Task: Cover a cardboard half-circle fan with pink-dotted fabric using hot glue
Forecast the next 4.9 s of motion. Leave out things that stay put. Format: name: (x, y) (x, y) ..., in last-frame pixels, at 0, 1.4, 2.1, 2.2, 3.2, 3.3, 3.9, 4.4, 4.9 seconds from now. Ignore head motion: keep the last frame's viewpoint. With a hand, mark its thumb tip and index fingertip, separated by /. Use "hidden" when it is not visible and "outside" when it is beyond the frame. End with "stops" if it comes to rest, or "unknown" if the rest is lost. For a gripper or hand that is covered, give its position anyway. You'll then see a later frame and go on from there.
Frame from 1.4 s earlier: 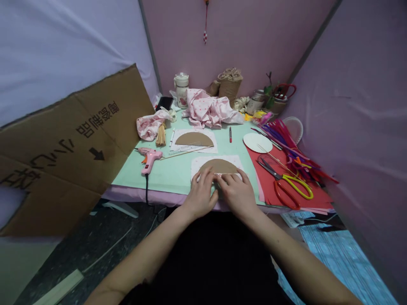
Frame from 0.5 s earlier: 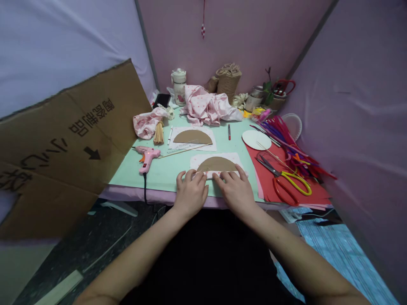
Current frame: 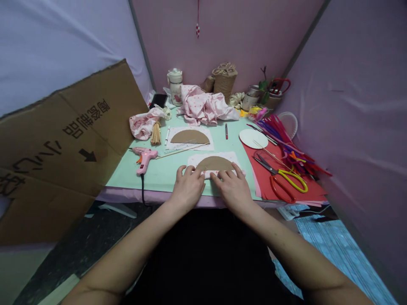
left hand: (203, 181)/(204, 178) (203, 173)/(203, 174) (201, 171)/(206, 167) (202, 173)/(206, 168) (201, 173)/(202, 170) (202, 173)/(201, 170) (211, 192)/(204, 175) stops

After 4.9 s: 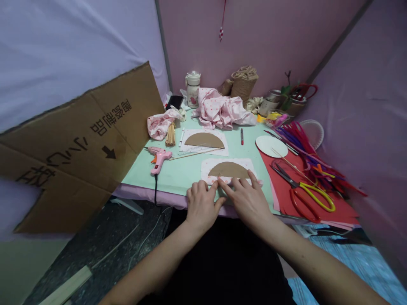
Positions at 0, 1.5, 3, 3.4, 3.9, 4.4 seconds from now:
pink-dotted fabric piece: (225, 180) (228, 179) (227, 180) (229, 180) (230, 179) (233, 183)
left hand: (223, 197)/(217, 181) (205, 177)/(205, 178) (211, 175)/(211, 171) (213, 177)/(218, 172) (217, 181)/(222, 178) (212, 182)/(216, 171)
right hand: (232, 190)/(220, 178) (230, 189)/(219, 179) (230, 189)/(220, 178) (230, 189)/(220, 178) (234, 188)/(223, 177) (256, 185)/(251, 176)

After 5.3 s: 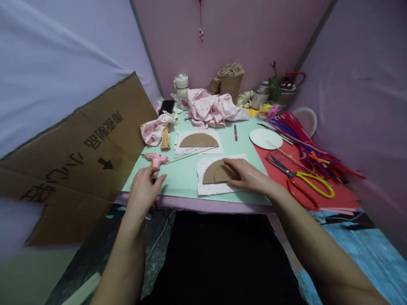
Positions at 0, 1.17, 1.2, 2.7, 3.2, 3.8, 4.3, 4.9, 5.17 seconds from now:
pink hot glue gun: (156, 160) (152, 165) (158, 166) (216, 168) (218, 167) (221, 169) (221, 172) (217, 176) (211, 174)
cardboard half-circle with printed character: (223, 173) (253, 169) (252, 169) (241, 176) (243, 175) (246, 173) (253, 167) stops
left hand: (165, 174)/(160, 171) (158, 167)/(168, 168) (164, 169)/(173, 169) (222, 169)/(226, 188) (224, 169)/(226, 188) (227, 170)/(227, 189) (226, 176)/(225, 196) (223, 181)/(222, 202) (216, 179)/(216, 197)
right hand: (230, 180)/(222, 160) (262, 168)/(250, 155) (261, 168)/(249, 156) (250, 175)/(236, 166) (252, 174)/(238, 165) (255, 173)/(241, 163) (261, 170)/(247, 156) (266, 167)/(255, 155) (266, 168)/(254, 155)

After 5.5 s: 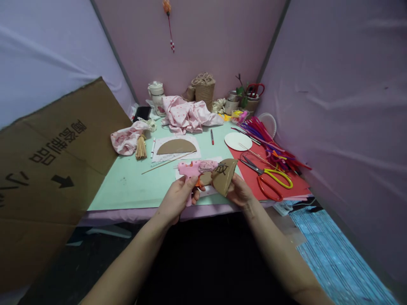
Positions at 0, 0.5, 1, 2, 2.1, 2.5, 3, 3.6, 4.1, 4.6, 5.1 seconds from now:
pink hot glue gun: (193, 170) (193, 170) (190, 174) (188, 183) (188, 183) (186, 190) (127, 176) (124, 174) stops
cardboard half-circle with printed character: (224, 176) (223, 178) (224, 175) (225, 173) (225, 173) (227, 171) (230, 168) (201, 173) (200, 174) (204, 172) (205, 173)
left hand: (198, 174)/(202, 187) (200, 173)/(201, 188) (197, 178)/(198, 193) (194, 189)/(193, 203) (194, 191)/(193, 204) (191, 196)/(193, 213) (128, 182)/(122, 184) (181, 178)/(177, 164) (199, 182)/(200, 172) (194, 179)/(195, 171) (198, 182)/(196, 173)
right hand: (233, 176)/(219, 166) (233, 177)/(217, 168) (232, 176)/(219, 165) (233, 175)/(221, 165) (233, 176)/(221, 165) (233, 175)/(224, 164) (235, 172)/(226, 160) (208, 181)/(202, 164) (207, 181)/(203, 167) (214, 179)/(209, 160) (216, 179)/(213, 166)

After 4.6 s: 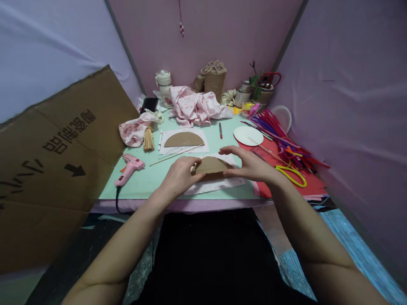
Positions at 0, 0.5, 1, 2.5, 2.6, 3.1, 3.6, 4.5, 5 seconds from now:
left hand: (202, 173)/(202, 165) (205, 176)/(204, 167) (206, 179)/(205, 171) (205, 180)/(205, 173) (205, 180)/(205, 173) (205, 181)/(205, 174) (204, 180)/(205, 176) (206, 179)/(211, 175) (206, 180)/(214, 177)
right hand: (223, 173)/(218, 154) (224, 174)/(221, 161) (225, 177)/(222, 164) (223, 177)/(219, 170) (223, 177)/(219, 170) (224, 178)/(218, 170) (227, 178)/(220, 171) (226, 177)/(219, 171) (221, 179)/(213, 177)

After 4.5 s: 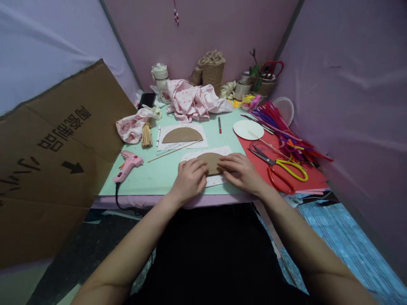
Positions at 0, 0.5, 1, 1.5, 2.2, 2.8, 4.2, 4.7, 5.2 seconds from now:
left hand: (204, 175)/(209, 170) (204, 176)/(212, 172) (199, 174)/(210, 170) (194, 179)/(203, 175) (199, 176)/(202, 173) (199, 176)/(202, 174) (201, 175)/(204, 175) (199, 181)/(201, 175) (193, 190)/(191, 189)
right hand: (224, 172)/(216, 166) (219, 175)/(212, 173) (228, 170)/(218, 166) (232, 172)/(222, 169) (227, 172)/(222, 169) (227, 172)/(222, 170) (225, 171)/(219, 169) (232, 175)/(226, 168) (241, 177)/(237, 179)

